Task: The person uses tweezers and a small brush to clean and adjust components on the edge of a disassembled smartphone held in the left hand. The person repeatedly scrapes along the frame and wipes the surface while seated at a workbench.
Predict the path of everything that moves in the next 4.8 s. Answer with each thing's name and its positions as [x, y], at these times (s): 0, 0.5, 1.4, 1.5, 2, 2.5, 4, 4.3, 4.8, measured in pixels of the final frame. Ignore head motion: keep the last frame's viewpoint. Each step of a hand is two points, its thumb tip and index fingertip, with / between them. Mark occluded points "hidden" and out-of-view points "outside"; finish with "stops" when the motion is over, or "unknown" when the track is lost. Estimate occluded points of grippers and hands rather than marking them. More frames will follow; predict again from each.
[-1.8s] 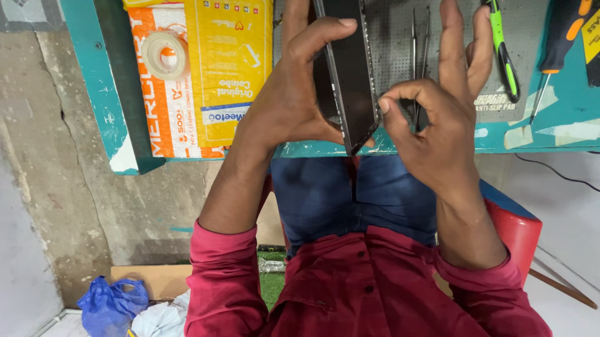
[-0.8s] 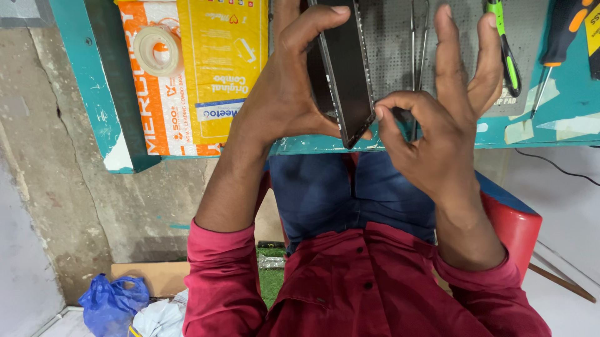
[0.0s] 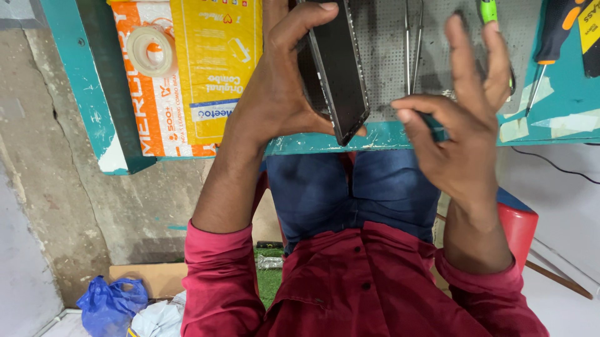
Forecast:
disassembled black smartphone: [337, 51] [339, 54] [341, 57] [339, 58] [331, 60] [327, 64] [340, 125] [312, 107] [325, 121]
green and black toothbrush: [487, 9] [487, 9] [487, 9] [487, 9] [500, 17] [519, 63] outside [449, 141] [468, 90]
left hand: [354, 133]/[324, 16] [359, 127]/[329, 20] [361, 138]/[332, 24] [361, 138]/[335, 20] [349, 142]/[324, 27] [352, 169]/[301, 24] [347, 227]/[310, 89] [343, 198]/[279, 64] [342, 212]/[294, 73]
right hand: [397, 114]/[401, 109] [367, 112]/[375, 109] [384, 101]/[387, 94] [386, 94]/[394, 93] [476, 38]/[505, 9] [485, 35]/[489, 6] [459, 9]/outside [419, 146]/[385, 144] [427, 98]/[396, 103]

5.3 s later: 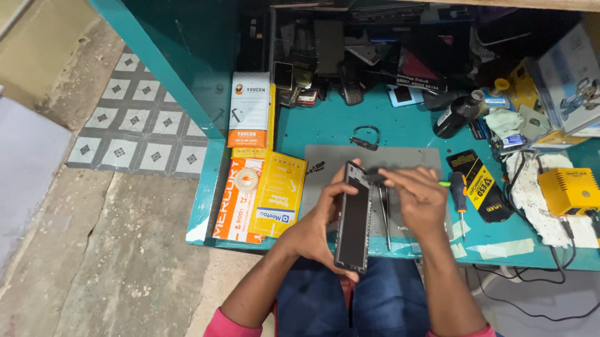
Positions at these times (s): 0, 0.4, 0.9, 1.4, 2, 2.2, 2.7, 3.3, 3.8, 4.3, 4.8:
disassembled black smartphone: [353, 215] [331, 191] [342, 190] [347, 193] stops
green and black toothbrush: [412, 181] [408, 235] [436, 171] stops
metal tweezers: [385, 215] [385, 215] [385, 215] [383, 199] [396, 215] [406, 220] [422, 214] [393, 258] [388, 263] [390, 249] [389, 237]
left hand: [350, 282]/[355, 185] [343, 249]/[324, 167] [353, 242]/[337, 167] [357, 239]/[350, 172] [352, 240]/[351, 174] [357, 242]/[351, 174] [354, 242]/[352, 175] [357, 240]/[350, 176] [349, 239]/[349, 176] [352, 241]/[345, 176] [355, 243]/[350, 177]
right hand: [396, 184]/[383, 172] [402, 250]/[384, 239] [386, 197]/[395, 177] [384, 207]/[387, 196] [395, 220]/[395, 212] [414, 220]/[404, 209] [411, 208]/[412, 199] [381, 247]/[380, 235] [378, 253]/[376, 239] [378, 239]/[375, 228] [375, 226]/[373, 215]

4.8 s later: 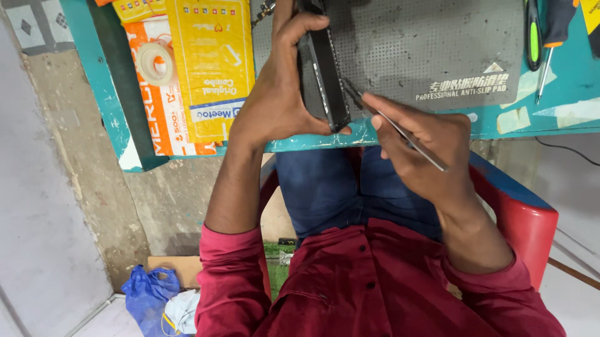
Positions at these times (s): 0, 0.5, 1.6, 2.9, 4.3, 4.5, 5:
disassembled black smartphone: [324, 51] [326, 54] [324, 46] [323, 50] [313, 41] [315, 43] [319, 39]
metal tweezers: [396, 126] [407, 122] [401, 103] [404, 65] [416, 45] [421, 50] [387, 139]
left hand: [350, 130]/[314, 24] [345, 133]/[316, 31] [349, 129]/[325, 14] [348, 131]/[329, 1] [339, 129]/[319, 4] [340, 125]/[321, 6] [337, 116]/[318, 7]
right hand: [370, 113]/[368, 90] [381, 110]/[371, 87] [377, 95]/[368, 73] [368, 49]/[371, 33] [399, 37]/[405, 4] [408, 44]/[411, 15] [382, 131]/[378, 111]

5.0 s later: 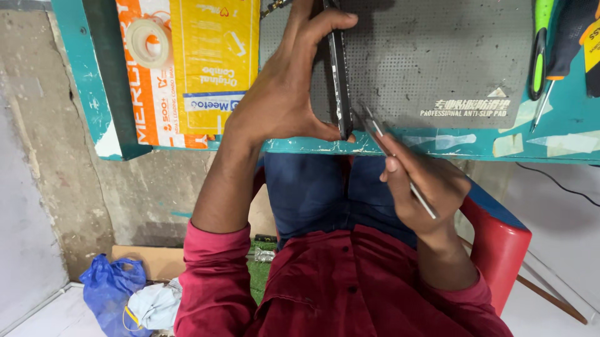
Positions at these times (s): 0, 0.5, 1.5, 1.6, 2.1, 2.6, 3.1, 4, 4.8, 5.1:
disassembled black smartphone: [337, 54] [340, 56] [335, 63] [338, 65] [340, 63] [341, 62] [341, 64] [337, 69] [332, 53] [334, 51]
metal tweezers: [397, 162] [392, 165] [398, 151] [400, 158] [404, 135] [411, 112] [403, 117] [400, 103] [389, 24] [394, 14]
left hand: [345, 132]/[344, 24] [346, 133]/[344, 25] [350, 135]/[337, 29] [350, 135]/[336, 32] [350, 139]/[336, 31] [352, 141]/[341, 31] [352, 142]/[340, 29] [350, 143]/[334, 30] [351, 138]/[334, 18] [355, 138]/[333, 18]
right hand: [392, 154]/[390, 133] [387, 159]/[388, 139] [381, 137]/[381, 113] [383, 145]/[381, 120] [383, 120]/[382, 99] [391, 102]/[388, 82] [385, 103]/[380, 80] [383, 80]/[375, 62] [376, 15]/outside [385, 5]/outside

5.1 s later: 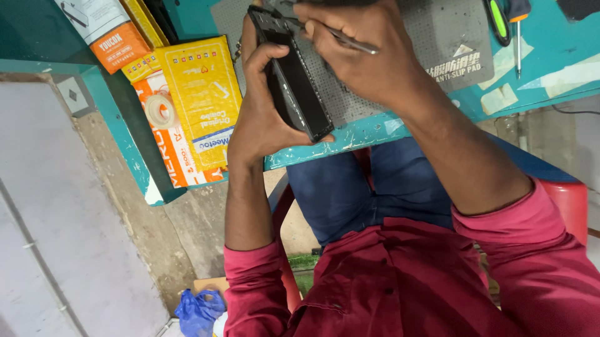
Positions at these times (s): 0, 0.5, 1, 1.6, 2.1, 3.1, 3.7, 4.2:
disassembled black smartphone: [292, 74] [291, 74] [287, 75] [290, 75] [288, 77] [285, 79] [280, 89] [287, 97]
metal tweezers: [328, 29] [331, 20] [348, 5] [371, 92] [351, 82] [405, 120] [403, 131] [402, 132]
left hand: [337, 142]/[282, 48] [335, 140]/[277, 56] [332, 143]/[273, 54] [336, 143]/[278, 55] [335, 143]/[274, 55] [334, 141]/[268, 66] [328, 139]/[268, 90] [313, 138]/[249, 87]
right hand: [316, 25]/[302, 12] [320, 15]/[306, 5] [320, 12]/[305, 7] [348, 89]/[334, 79] [328, 79]/[316, 63] [379, 125]/[360, 117] [376, 134]/[359, 126] [376, 135]/[363, 123]

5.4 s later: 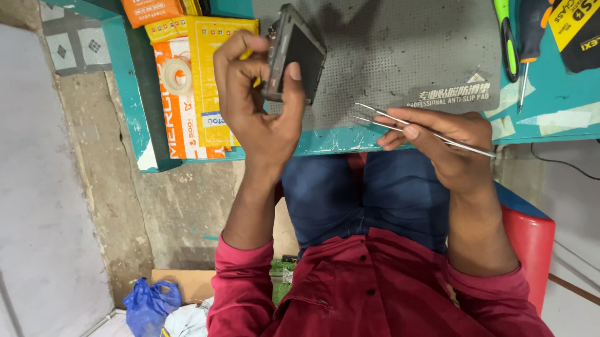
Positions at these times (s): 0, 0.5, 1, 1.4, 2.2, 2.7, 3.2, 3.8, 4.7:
disassembled black smartphone: [298, 56] [289, 62] [286, 79] [286, 90] [288, 92] [292, 90] [296, 85] [292, 85] [287, 87]
metal tweezers: [424, 133] [419, 133] [385, 139] [378, 149] [377, 153] [375, 151] [363, 129] [365, 120] [370, 105]
left hand: [293, 67]/[271, 71] [307, 80]/[259, 24] [317, 124]/[254, 37] [311, 137]/[255, 60] [316, 136]/[262, 63] [323, 131]/[275, 57] [327, 127]/[279, 51] [325, 127]/[273, 55] [317, 130]/[261, 60]
right hand: [409, 124]/[395, 107] [403, 127]/[390, 109] [368, 131]/[363, 112] [358, 139]/[356, 117] [356, 143]/[353, 124] [354, 144]/[351, 123] [348, 123]/[344, 99] [349, 116]/[344, 91] [349, 99]/[342, 82]

